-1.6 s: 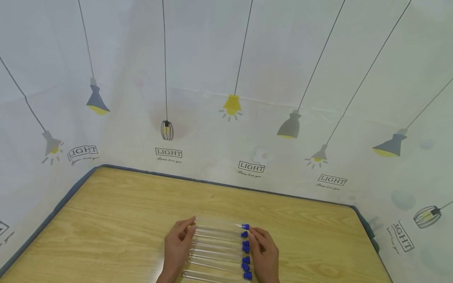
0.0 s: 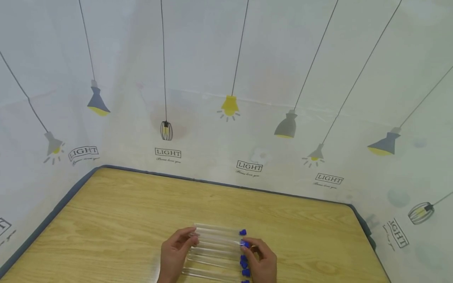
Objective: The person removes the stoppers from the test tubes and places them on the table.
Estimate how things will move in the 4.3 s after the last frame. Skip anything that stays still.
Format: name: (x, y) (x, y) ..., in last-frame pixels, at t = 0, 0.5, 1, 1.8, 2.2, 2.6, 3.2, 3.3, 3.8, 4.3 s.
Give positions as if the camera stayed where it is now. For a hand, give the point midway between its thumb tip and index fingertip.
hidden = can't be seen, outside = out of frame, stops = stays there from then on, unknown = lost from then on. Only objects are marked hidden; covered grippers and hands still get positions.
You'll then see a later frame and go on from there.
blue stopper: (245, 244) (246, 243) (247, 244) (244, 246) (241, 249) (240, 251) (239, 253) (239, 252) (245, 246) (247, 244)
right hand: (243, 237) (244, 237) (245, 236) (243, 239) (240, 243) (239, 245) (237, 247) (237, 246) (243, 240) (245, 238)

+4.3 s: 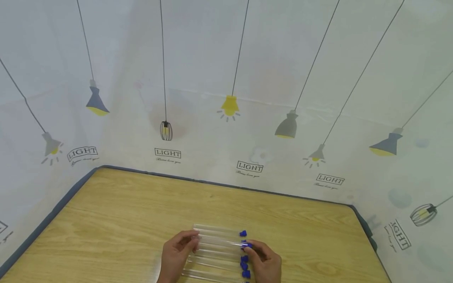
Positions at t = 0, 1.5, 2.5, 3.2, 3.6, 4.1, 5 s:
clear test tube: (220, 241) (217, 241) (217, 239) (217, 240) (217, 240) (214, 231) (209, 217)
blue stopper: (247, 245) (245, 246) (244, 244) (244, 244) (245, 244) (248, 236) (253, 223)

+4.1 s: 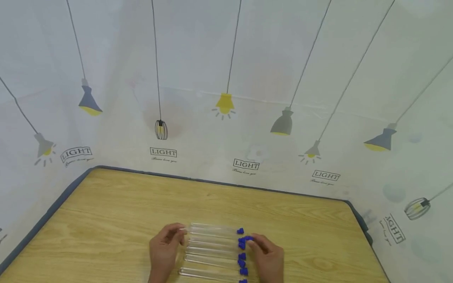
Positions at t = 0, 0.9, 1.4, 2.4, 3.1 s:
clear test tube: (211, 229) (205, 215) (210, 216) (213, 220) (213, 220)
blue stopper: (245, 234) (250, 221) (245, 219) (240, 226) (240, 226)

